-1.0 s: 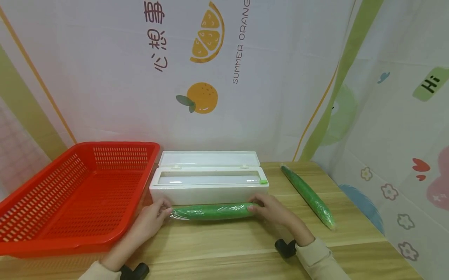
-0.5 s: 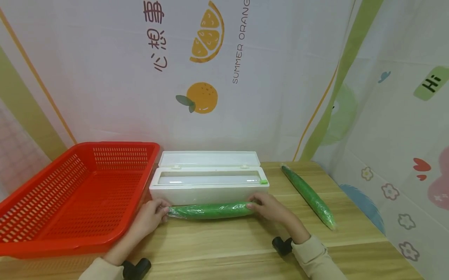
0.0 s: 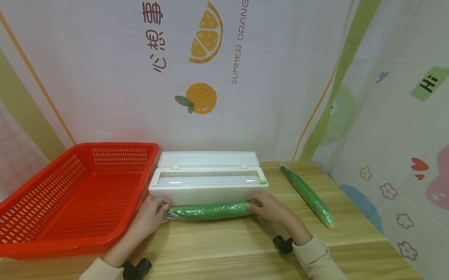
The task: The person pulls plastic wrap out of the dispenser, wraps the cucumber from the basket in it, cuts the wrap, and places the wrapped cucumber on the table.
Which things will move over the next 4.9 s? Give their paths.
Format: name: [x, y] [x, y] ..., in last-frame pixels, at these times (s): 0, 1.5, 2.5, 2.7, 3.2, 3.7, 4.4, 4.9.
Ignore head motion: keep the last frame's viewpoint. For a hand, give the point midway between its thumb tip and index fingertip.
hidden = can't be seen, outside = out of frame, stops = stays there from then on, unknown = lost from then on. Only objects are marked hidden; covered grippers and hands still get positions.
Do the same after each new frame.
left hand: [165, 207] [261, 186] [255, 187] [255, 187] [254, 187] [253, 186] [251, 185] [238, 186]
right hand: [242, 205] [257, 180] [256, 184] stops

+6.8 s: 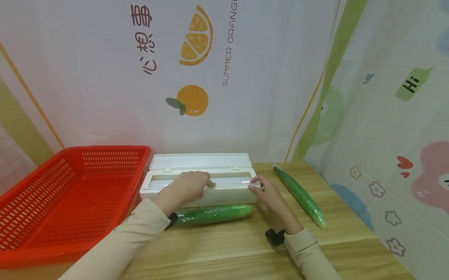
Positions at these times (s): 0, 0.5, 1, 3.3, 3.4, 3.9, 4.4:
small green cutter slider: hidden [206, 185] [204, 186] hidden hidden [145, 187] [145, 187]
left hand: [204, 187] [200, 187] [195, 186] [161, 187] [170, 192] [197, 214] [199, 218]

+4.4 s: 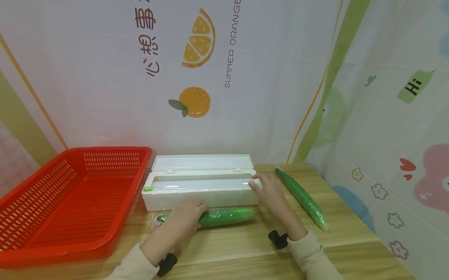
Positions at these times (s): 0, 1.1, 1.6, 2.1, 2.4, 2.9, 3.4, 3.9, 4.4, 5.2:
plastic-wrapped green cucumber: [208, 218] [210, 235] [210, 238] [210, 232] [209, 229] [209, 226] [208, 224] [209, 220] [208, 218] [217, 207]
left hand: [201, 219] [200, 236] [197, 244] [195, 235] [191, 233] [186, 228] [175, 229] [173, 225] [172, 224] [180, 208]
right hand: [245, 184] [232, 237] [232, 242] [231, 234] [232, 230] [233, 225] [235, 220] [237, 222] [238, 214] [248, 203]

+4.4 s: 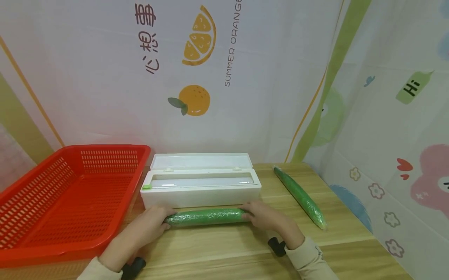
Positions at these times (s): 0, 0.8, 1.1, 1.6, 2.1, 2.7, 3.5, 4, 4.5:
plastic-wrapped green cucumber: [208, 217] [217, 206] [218, 199] [218, 191] [219, 191] [218, 193] [216, 200] stops
left hand: [172, 223] [179, 206] [179, 195] [172, 190] [175, 187] [173, 189] [175, 203] [177, 204] [178, 198]
right hand: [237, 213] [248, 202] [259, 199] [255, 189] [265, 194] [252, 198] [246, 202] [237, 205] [241, 203]

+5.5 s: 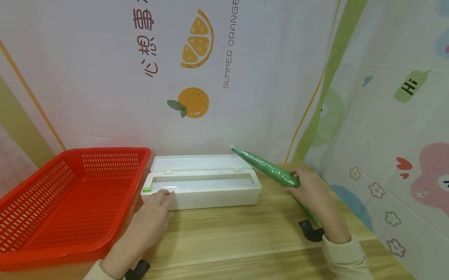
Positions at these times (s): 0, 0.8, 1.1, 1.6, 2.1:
plastic-wrapped green cucumber: [269, 169] [286, 188] [286, 191] [285, 191] hidden
right hand: [284, 183] [293, 201] [291, 204] [291, 205] unknown

